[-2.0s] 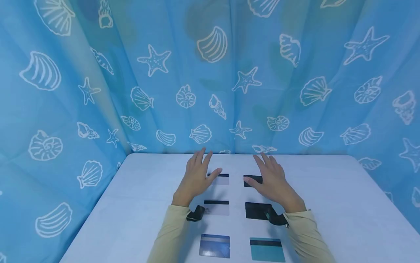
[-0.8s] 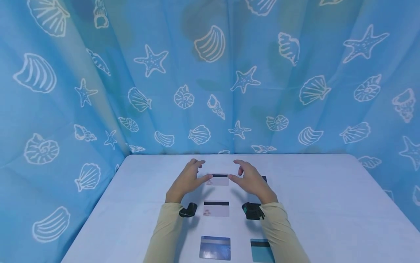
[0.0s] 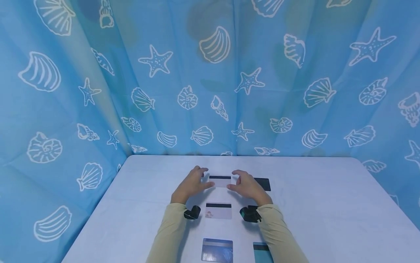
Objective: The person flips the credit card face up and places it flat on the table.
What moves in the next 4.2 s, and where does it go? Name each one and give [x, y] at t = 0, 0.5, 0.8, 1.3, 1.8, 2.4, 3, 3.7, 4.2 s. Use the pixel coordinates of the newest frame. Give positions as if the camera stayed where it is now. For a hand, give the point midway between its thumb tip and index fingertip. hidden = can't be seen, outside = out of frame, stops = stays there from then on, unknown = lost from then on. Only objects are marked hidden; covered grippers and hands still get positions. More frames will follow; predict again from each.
left hand: [214, 175] [215, 179] [215, 179] [215, 181] [215, 182] [215, 182] [215, 182] [220, 180] [224, 180]

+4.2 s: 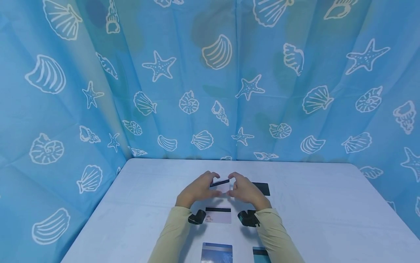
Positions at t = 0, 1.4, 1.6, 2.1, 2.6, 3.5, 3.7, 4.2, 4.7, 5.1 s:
right hand: [230, 184] [228, 183] [228, 183] [229, 186] [228, 187] [225, 191] [225, 191] [225, 191] [227, 189] [229, 188]

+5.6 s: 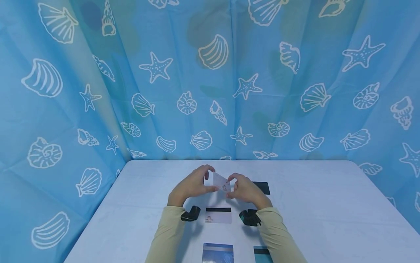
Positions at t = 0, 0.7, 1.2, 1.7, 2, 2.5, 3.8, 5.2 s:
pale pink credit card: [221, 183] [220, 184] [220, 185] [220, 187] [219, 188] [219, 189] [219, 191] [219, 192]
left hand: [220, 178] [216, 181] [215, 183] [215, 185] [215, 186] [215, 188] stops

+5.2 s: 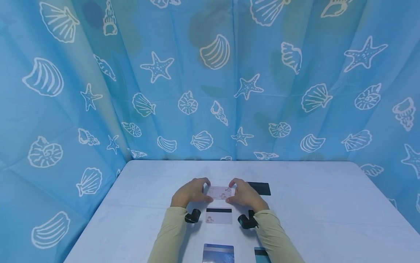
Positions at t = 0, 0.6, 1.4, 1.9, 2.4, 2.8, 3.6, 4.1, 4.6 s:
left hand: [215, 191] [215, 190] [220, 175] [231, 177] [242, 182] [247, 184] [250, 186] stops
right hand: [231, 191] [231, 190] [254, 171] [263, 174] [266, 178] [268, 183] [269, 186] [268, 188] [268, 190]

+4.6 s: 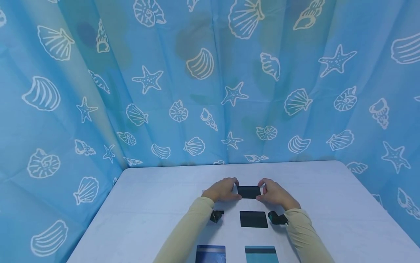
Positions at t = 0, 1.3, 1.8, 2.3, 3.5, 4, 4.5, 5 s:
left hand: [242, 189] [242, 190] [243, 189] [249, 187] [254, 187] stops

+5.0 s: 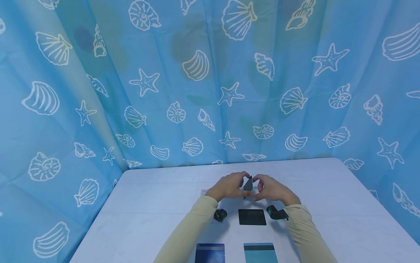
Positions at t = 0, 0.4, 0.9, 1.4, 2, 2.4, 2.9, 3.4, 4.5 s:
left hand: [253, 183] [253, 184] [254, 183] [253, 183] [251, 181] [248, 180] [245, 180] [244, 180] [240, 187]

